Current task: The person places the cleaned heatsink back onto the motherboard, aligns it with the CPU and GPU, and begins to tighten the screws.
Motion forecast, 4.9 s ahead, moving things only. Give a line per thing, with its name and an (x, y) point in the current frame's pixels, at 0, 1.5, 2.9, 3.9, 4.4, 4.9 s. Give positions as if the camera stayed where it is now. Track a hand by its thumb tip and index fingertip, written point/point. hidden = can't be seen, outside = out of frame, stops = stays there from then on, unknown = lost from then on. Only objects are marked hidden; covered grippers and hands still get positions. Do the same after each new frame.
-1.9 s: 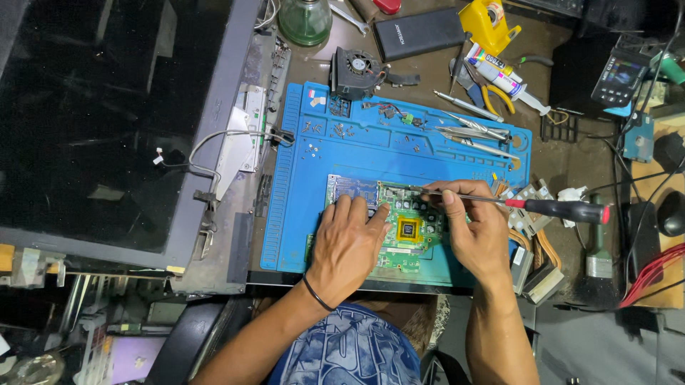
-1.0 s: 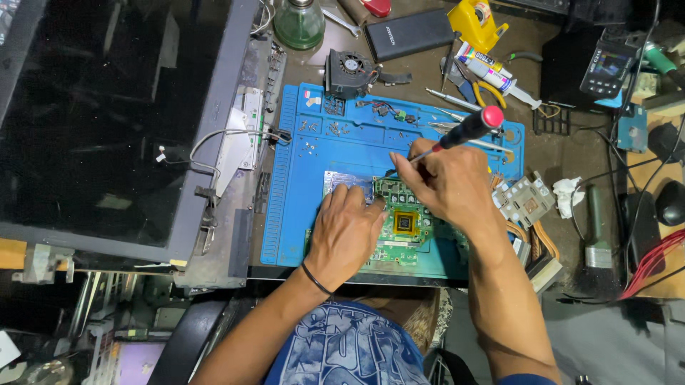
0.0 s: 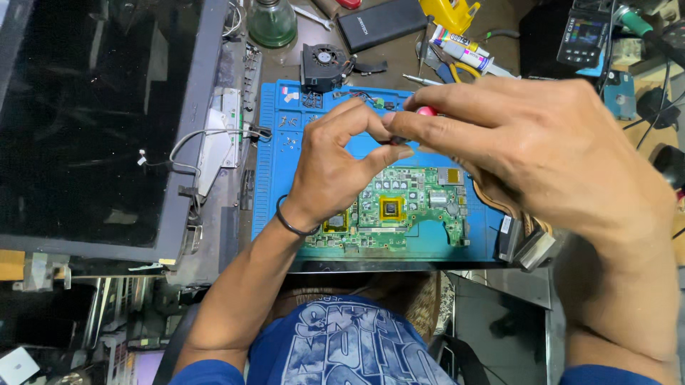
long screwdriver with black and red handle: (415, 120) (469, 129) (284, 217) (283, 216) (290, 206) (307, 201)
heatsink with large silver plate and copper pipes: (530, 233) (530, 233) (541, 191) (541, 194) (457, 195) (383, 206)
left hand: (410, 148)/(384, 147) (373, 161)/(370, 129) (291, 212)/(305, 221) (290, 217)/(306, 230) (295, 210)/(313, 222) (343, 219)/(330, 197)
right hand: (447, 135)/(394, 121) (483, 118)/(499, 96) (555, 217)/(555, 218) (555, 230)/(527, 212) (456, 243)/(472, 207) (379, 252)/(386, 224)

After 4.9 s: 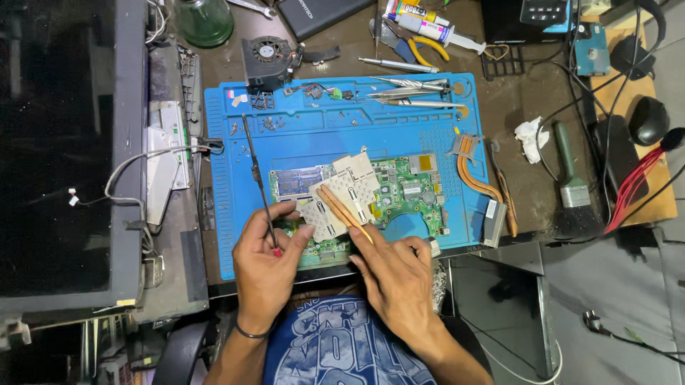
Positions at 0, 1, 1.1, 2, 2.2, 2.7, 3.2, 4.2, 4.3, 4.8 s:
long screwdriver with black and red handle: (268, 214) (289, 210) (288, 209) (332, 183) (332, 184) (352, 191) (335, 189) stops
heatsink with large silver plate and copper pipes: (345, 212) (344, 227) (343, 227) (365, 208) (364, 209) (374, 218) (363, 211) stops
left hand: (309, 228)/(293, 206) (325, 258)/(305, 211) (324, 255)/(304, 206) (347, 228)/(326, 188) (347, 228)/(327, 189) (356, 244)/(343, 216) (344, 235)/(331, 207) (344, 230)/(324, 184) stops
right hand: (352, 256)/(354, 228) (351, 284)/(354, 254) (350, 286)/(352, 253) (365, 267)/(370, 227) (366, 267)/(369, 227) (380, 280)/(383, 240) (369, 269)/(371, 231) (370, 262)/(371, 224) stops

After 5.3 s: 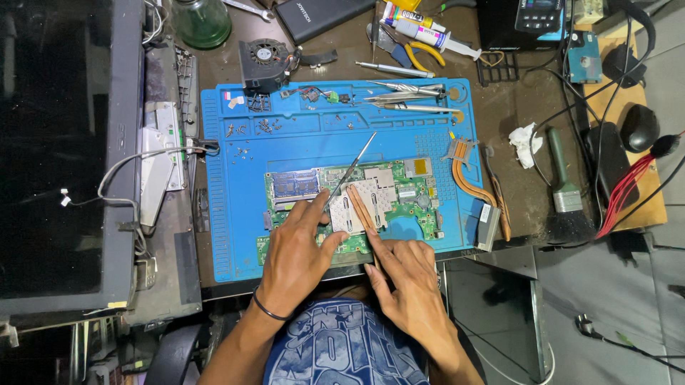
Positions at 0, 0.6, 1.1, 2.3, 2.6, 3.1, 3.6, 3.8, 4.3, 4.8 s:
long screwdriver with black and red handle: (335, 190) (334, 191) (332, 190) (329, 193) (350, 216) (338, 252) (372, 324) (371, 344) (391, 337) (450, 315)
left hand: (346, 231)/(326, 190) (344, 232)/(325, 191) (339, 231)/(324, 192) (333, 226)/(325, 190) (342, 235)/(366, 226) (344, 264)/(355, 256) (310, 289)/(318, 279) (322, 310)/(328, 300) (337, 308)/(338, 299) (331, 263)/(330, 243)
right hand: (368, 267)/(371, 229) (367, 263)/(369, 230) (367, 264)/(369, 230) (362, 264)/(366, 231) (367, 270)/(362, 260) (346, 295)/(343, 304) (374, 340)/(377, 324) (355, 352)/(343, 324) (357, 327)/(344, 311) (439, 303)/(417, 287)

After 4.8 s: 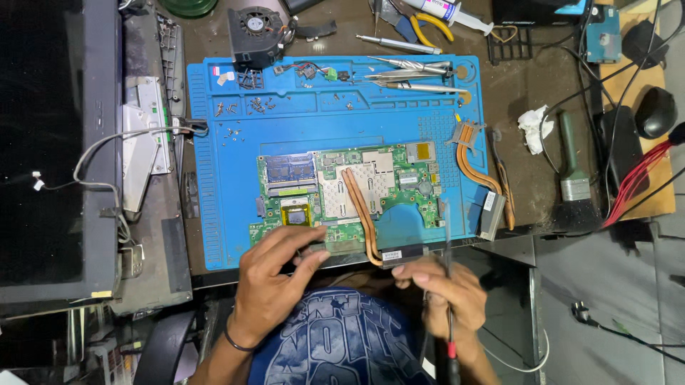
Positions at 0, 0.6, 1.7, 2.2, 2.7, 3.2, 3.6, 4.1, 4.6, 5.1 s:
long screwdriver with black and red handle: (449, 310) (431, 267) (417, 270) (415, 269) (413, 269) (422, 274) (404, 223) (508, 227) (540, 171) (506, 126)
left hand: (326, 253)/(325, 232) (293, 226)/(291, 211) (298, 233)/(296, 217) (309, 226)/(309, 207) (322, 213)/(331, 189) (320, 215)/(332, 187) (329, 210)/(335, 192) (337, 220)/(341, 203) (338, 224)/(338, 199) (339, 229)/(346, 213)
right hand: (439, 297)/(416, 280) (392, 274)/(391, 262) (388, 274)/(385, 263) (385, 274)/(383, 263) (390, 274)/(384, 264) (391, 275)/(394, 257) (375, 215)/(393, 205) (468, 182)/(465, 169) (484, 152)/(462, 158) (452, 126)/(437, 138)

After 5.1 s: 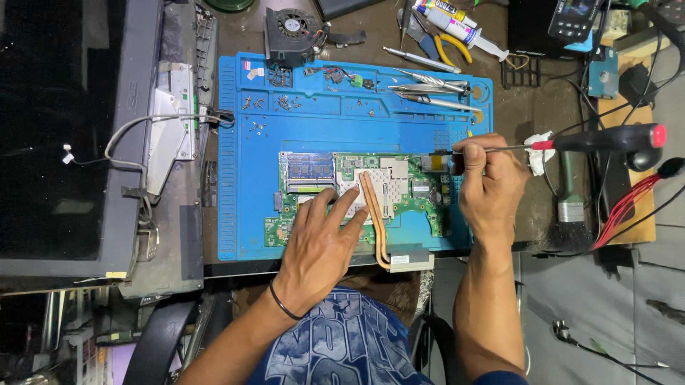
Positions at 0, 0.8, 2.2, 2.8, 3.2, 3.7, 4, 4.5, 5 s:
long screwdriver with black and red handle: (527, 147) (486, 130) (505, 132) (489, 136) (482, 135) (465, 120) (514, 140) (388, 120) (354, 116)
left hand: (357, 230)/(363, 215) (490, 162)/(486, 133) (364, 202)/(360, 185) (350, 214)/(350, 199) (349, 218)/(350, 197) (301, 229)/(292, 213) (276, 220)/(270, 204) (272, 209)/(268, 198) (264, 213)/(265, 202)
right hand: (476, 142)/(459, 152) (454, 158)/(461, 164) (537, 126)/(550, 100) (507, 144)/(503, 81) (498, 138)/(498, 94) (429, 136)/(428, 140) (471, 141)/(474, 137) (354, 119)/(345, 121) (318, 117)/(311, 120)

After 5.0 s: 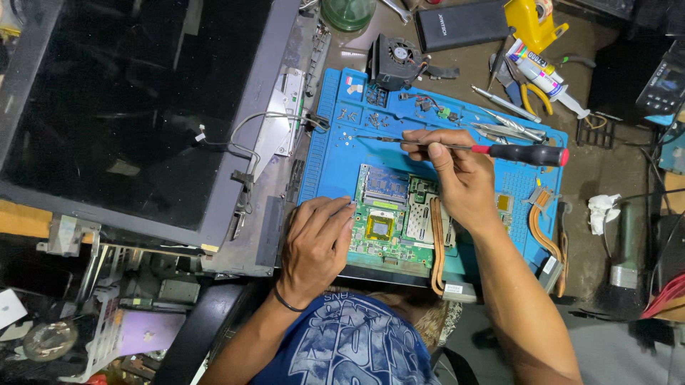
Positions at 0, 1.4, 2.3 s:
long screwdriver with black and red handle: (466, 148) (531, 213) (563, 275)
left hand: (352, 218)/(354, 208) (392, 208)/(384, 182) (428, 231)/(425, 228)
right hand: (431, 142)/(421, 143) (514, 208)/(496, 205) (543, 268)/(523, 261)

